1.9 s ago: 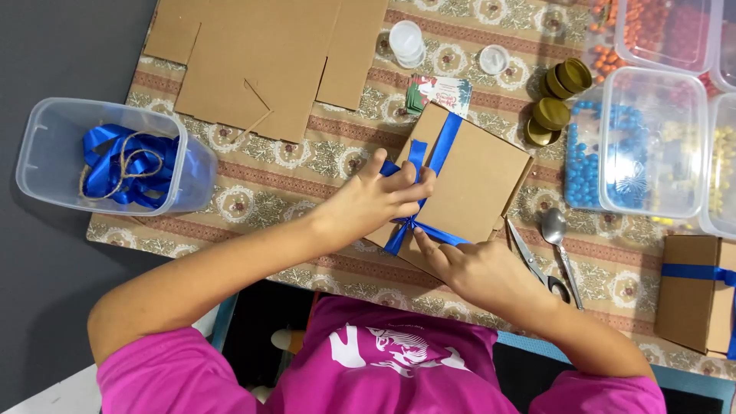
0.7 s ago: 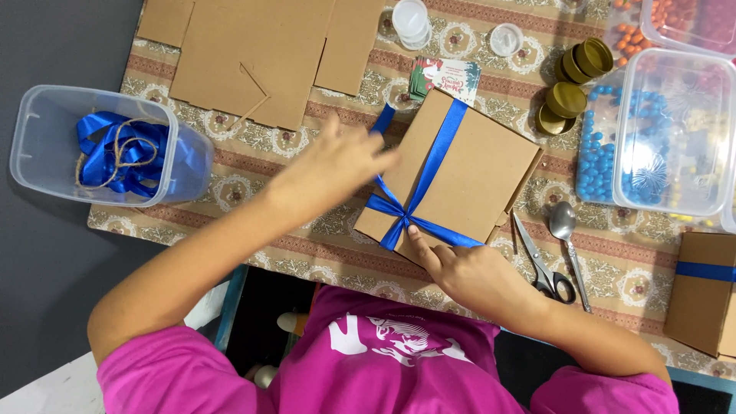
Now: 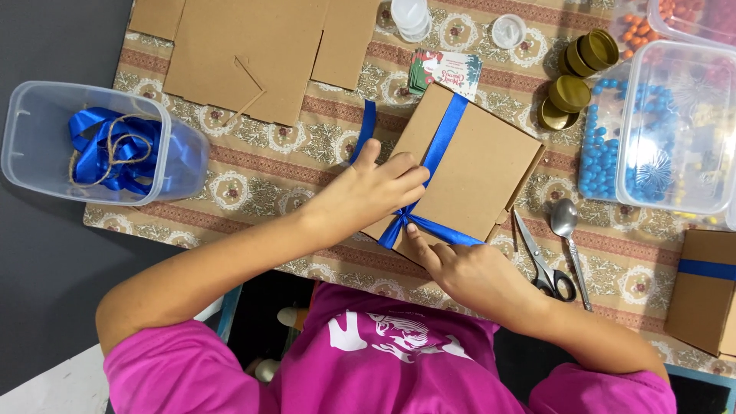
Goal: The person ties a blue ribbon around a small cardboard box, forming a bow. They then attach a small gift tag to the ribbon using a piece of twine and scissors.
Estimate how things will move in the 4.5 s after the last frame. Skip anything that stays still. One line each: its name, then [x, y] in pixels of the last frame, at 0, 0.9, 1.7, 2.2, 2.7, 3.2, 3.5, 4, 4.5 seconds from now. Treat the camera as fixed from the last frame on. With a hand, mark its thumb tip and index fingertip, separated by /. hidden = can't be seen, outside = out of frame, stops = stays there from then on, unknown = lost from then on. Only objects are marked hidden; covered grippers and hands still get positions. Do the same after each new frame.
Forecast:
left hand: [402, 174]/[406, 179] [396, 185]/[402, 187] [380, 189]/[395, 193] [401, 181]/[405, 189] [360, 138]/[381, 135] [391, 190]/[402, 187] [388, 181]/[404, 182] [392, 176]/[394, 193] [384, 182]/[388, 185]
right hand: [442, 254]/[414, 228] [443, 253]/[412, 224] [440, 252]/[410, 224] [441, 253]/[409, 224] [442, 252]/[412, 227] [442, 252]/[413, 225] [442, 250]/[415, 226] [449, 279]/[452, 271] [491, 302]/[504, 270]

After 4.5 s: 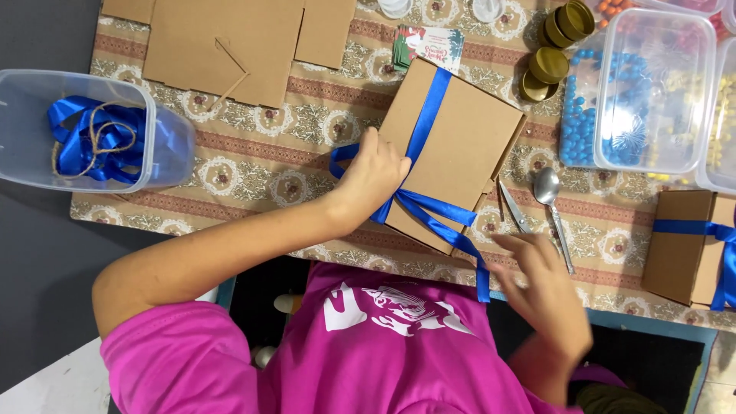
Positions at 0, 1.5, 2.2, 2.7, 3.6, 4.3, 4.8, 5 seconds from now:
blue satin ribbon: [397, 193] [401, 180] [400, 178] [400, 178] [394, 183] [393, 192] stops
left hand: [377, 160]/[381, 163] [395, 156]/[402, 160] [397, 151]/[388, 150] [409, 150]/[398, 170] [276, 85]/[276, 29] [401, 217]/[387, 205] [386, 206]/[378, 208] [378, 201]/[384, 206]
right hand: [485, 268]/[496, 237] [422, 226]/[421, 224] [416, 224]/[417, 221] [409, 222]/[415, 219] [401, 215]/[393, 213] [399, 203]/[394, 207] [395, 200]/[393, 203] [392, 200]/[392, 201]

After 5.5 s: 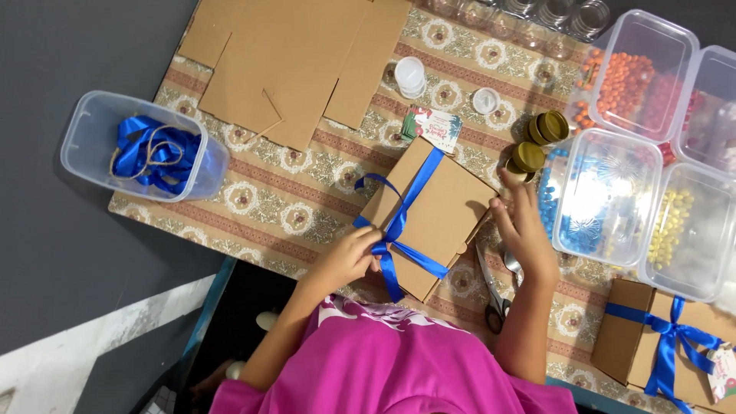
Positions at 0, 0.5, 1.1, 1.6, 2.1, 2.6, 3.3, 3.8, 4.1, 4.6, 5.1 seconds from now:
blue satin ribbon: [388, 239] [391, 242] [404, 229] [411, 188] [413, 189] [413, 185] stops
left hand: [371, 250]/[386, 245] [372, 255]/[388, 242] [391, 235]/[411, 223] [396, 189]/[426, 179] [402, 188]/[425, 181] [390, 191]/[414, 186] [405, 189]/[404, 196] [331, 181]/[333, 198] [351, 179]/[352, 174] [394, 191]/[405, 179] [351, 199]/[375, 195]
right hand: [488, 197]/[500, 172] [499, 199]/[485, 183] [506, 247]/[513, 215] [483, 284]/[497, 247] [462, 209]/[466, 171] [446, 188]/[446, 182] [440, 182]/[422, 189] stops

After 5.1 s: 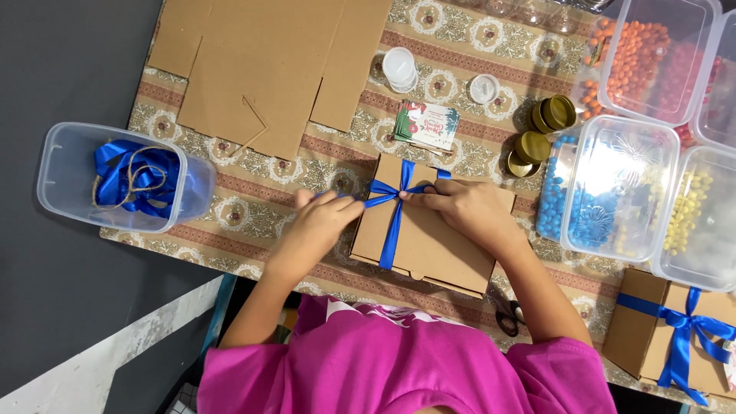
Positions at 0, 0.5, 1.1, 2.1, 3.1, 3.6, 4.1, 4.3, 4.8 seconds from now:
left hand: [343, 214]/[367, 207] [368, 226]/[369, 211] [374, 196]/[395, 180] [374, 211]/[394, 200] [317, 276]/[329, 254] [380, 211]/[398, 196] [372, 219]/[412, 204] [371, 220]/[406, 207] [349, 230]/[363, 213]
right hand: [428, 193]/[414, 200] [428, 191]/[415, 199] [430, 192]/[417, 200] [429, 195]/[417, 202] [428, 194]/[414, 202] [433, 196]/[415, 194] [437, 183]/[423, 178] [443, 182]/[434, 180] [467, 171]/[467, 168]

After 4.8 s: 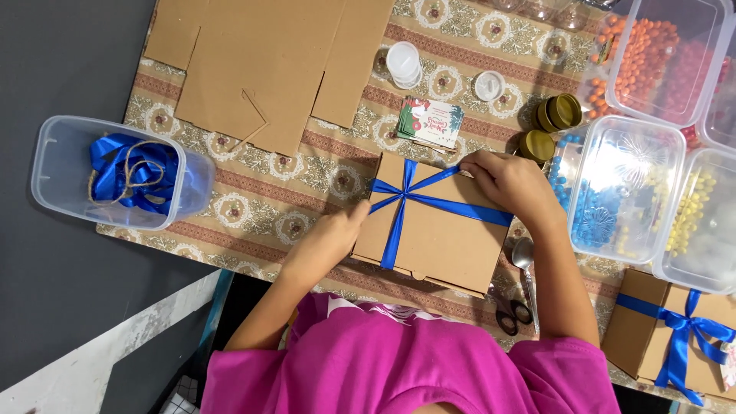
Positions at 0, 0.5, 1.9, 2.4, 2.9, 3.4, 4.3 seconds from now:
small cardboard box: [432, 224] [432, 224] [423, 236] stops
blue satin ribbon: [405, 193] [405, 194] [414, 196] stops
left hand: [350, 226]/[365, 209] [327, 243]/[342, 251] [320, 226]/[320, 237] [349, 193]/[344, 203] [391, 208]/[411, 193] [390, 194]/[419, 193] [373, 205]/[371, 192]
right hand: [471, 167]/[470, 164] [468, 168]/[464, 168] [495, 186]/[490, 196] [496, 172]/[499, 184] [440, 201]/[439, 192] [446, 207]/[432, 201] [443, 212]/[422, 206]

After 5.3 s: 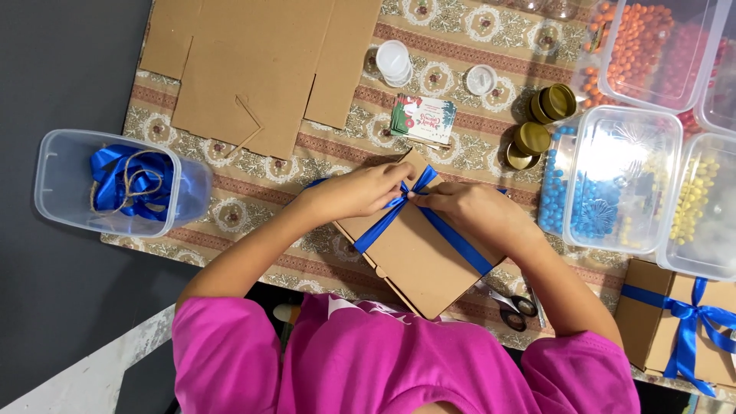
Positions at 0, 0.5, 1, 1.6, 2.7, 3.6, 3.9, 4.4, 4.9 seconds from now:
left hand: [395, 189]/[417, 168] [394, 215]/[420, 169] [388, 197]/[420, 163] [380, 178]/[395, 178] [404, 203]/[399, 195] [397, 205]/[396, 199] stops
right hand: [438, 205]/[417, 202] [438, 204]/[415, 201] [441, 203]/[416, 202] [438, 202]/[414, 200] [440, 203]/[416, 202] [435, 200]/[447, 194] [444, 200]/[456, 193] [446, 210]/[452, 199] [439, 201]/[445, 196]

